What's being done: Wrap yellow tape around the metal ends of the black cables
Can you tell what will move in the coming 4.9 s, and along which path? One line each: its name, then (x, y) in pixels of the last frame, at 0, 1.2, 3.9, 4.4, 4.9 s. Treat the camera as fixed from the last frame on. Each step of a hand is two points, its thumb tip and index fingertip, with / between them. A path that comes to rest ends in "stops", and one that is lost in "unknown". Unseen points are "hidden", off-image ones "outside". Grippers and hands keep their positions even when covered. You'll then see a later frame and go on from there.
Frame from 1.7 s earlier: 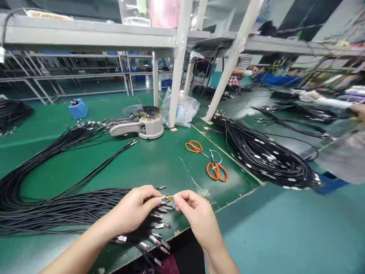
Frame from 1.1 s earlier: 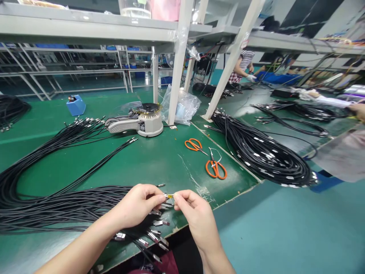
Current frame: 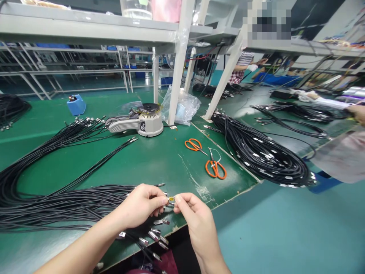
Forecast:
black cable with metal plug: (170, 200) (155, 188) hidden hidden hidden
black cable with metal plug: hidden hidden hidden (128, 161) (140, 174)
piece of yellow tape: hidden hidden (152, 112) (148, 113) (146, 166)
left hand: (170, 198)/(165, 209) (152, 187)/(154, 196) unknown
right hand: (176, 195)/(174, 202) (159, 182)/(160, 190) (150, 112)/(149, 116) (148, 113)/(147, 116) (140, 170)/(144, 170)

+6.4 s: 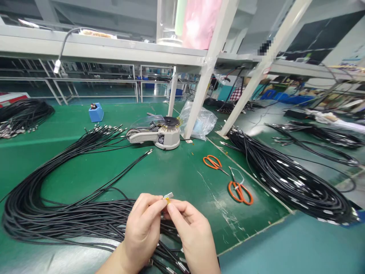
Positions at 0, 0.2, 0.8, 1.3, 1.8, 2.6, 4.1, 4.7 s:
black cable with metal plug: (168, 196) (168, 196) (170, 198) (169, 196) (168, 199) (167, 198) (164, 224) (185, 221)
piece of yellow tape: (168, 200) (168, 200) (171, 204) (170, 202) (168, 202) (166, 201) (164, 226) (184, 222)
left hand: (159, 206)/(173, 201) (159, 206)/(172, 199) (162, 202)/(169, 202) (160, 203)/(167, 201) (164, 202)/(165, 211) (165, 199)/(163, 211) (164, 228)/(157, 238) (182, 225)/(187, 226)
right hand: (167, 204)/(163, 203) (167, 203)/(163, 204) (172, 206)/(166, 203) (173, 206)/(171, 206) (171, 205)/(167, 210) (169, 203)/(168, 210) (164, 223)/(164, 225) (187, 222)/(188, 226)

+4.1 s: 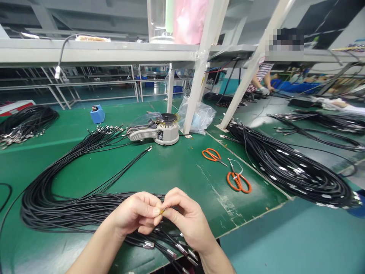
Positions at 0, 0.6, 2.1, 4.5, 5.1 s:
black cable with metal plug: (161, 209) (181, 206) (183, 212) hidden hidden
black cable with metal plug: hidden hidden hidden (150, 176) (159, 182)
piece of yellow tape: (161, 211) (181, 207) (184, 212) hidden hidden
piece of yellow tape: hidden hidden hidden (164, 126) (166, 184)
left hand: (161, 212)/(156, 222) (179, 210)/(183, 211) (182, 213)/(179, 219) (149, 179)/(152, 176) (157, 186)/(162, 182)
right hand: (161, 208)/(161, 209) (183, 207)/(184, 211) (187, 207)/(189, 215) (165, 121)/(164, 122) (165, 184)/(166, 186)

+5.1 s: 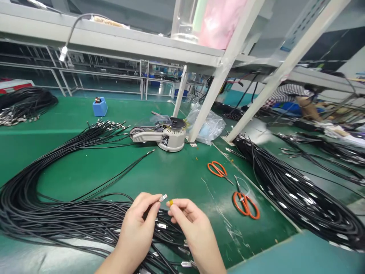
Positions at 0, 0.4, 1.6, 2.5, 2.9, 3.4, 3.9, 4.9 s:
black cable with metal plug: (163, 198) (167, 203) (167, 208) (165, 203) (164, 205) stops
piece of yellow tape: (171, 202) (177, 196) (166, 211) (165, 212) (165, 213) (164, 209) stops
left hand: (160, 203)/(166, 198) (163, 207)/(169, 203) (158, 216)/(172, 212) (158, 209)/(162, 210) (159, 211)/(164, 210) (155, 209)/(162, 206) (156, 211)/(163, 210) (160, 209)/(164, 215)
right hand: (171, 202)/(171, 204) (173, 201)/(175, 200) (165, 212)/(164, 219) (168, 211)/(160, 209) (169, 210)/(162, 212) (173, 213)/(170, 204) (164, 212)/(162, 216) (164, 212)/(160, 215)

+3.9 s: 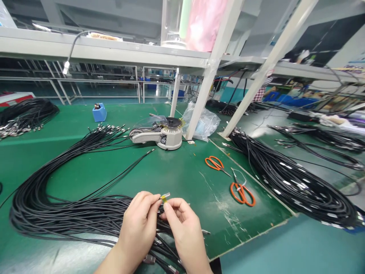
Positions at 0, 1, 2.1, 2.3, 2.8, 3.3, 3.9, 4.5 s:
black cable with metal plug: (165, 196) (164, 197) (162, 207) (161, 216) (159, 205) (181, 215) (189, 225) (192, 223)
piece of yellow tape: (164, 199) (162, 200) (161, 208) (161, 216) (156, 208) (181, 216) (190, 226) (192, 223)
left hand: (157, 201)/(163, 200) (160, 199)/(164, 206) (162, 209)/(159, 222) (160, 217)/(156, 232) (158, 210)/(146, 224) (178, 217)/(179, 227) (182, 223)/(184, 236) (189, 222)/(186, 240)
right hand: (164, 201)/(163, 206) (164, 201)/(161, 205) (163, 206)/(164, 212) (161, 214)/(161, 217) (164, 207)/(161, 207) (184, 211)/(181, 213) (195, 223)/(196, 232) (196, 220)/(196, 230)

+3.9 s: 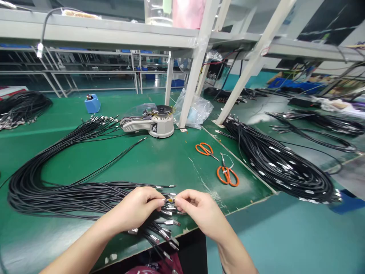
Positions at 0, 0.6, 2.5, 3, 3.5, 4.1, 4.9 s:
black cable with metal plug: hidden hidden (143, 138) (153, 145) (147, 161) (152, 167) (152, 168)
piece of yellow tape: hidden hidden hidden (171, 109) (164, 134) (156, 176) (152, 171)
left hand: (163, 199)/(165, 210) (169, 198)/(166, 212) (149, 138)/(147, 135) (149, 146)/(153, 144) (147, 163)/(150, 161) (147, 172)/(152, 168) (144, 177)/(155, 173)

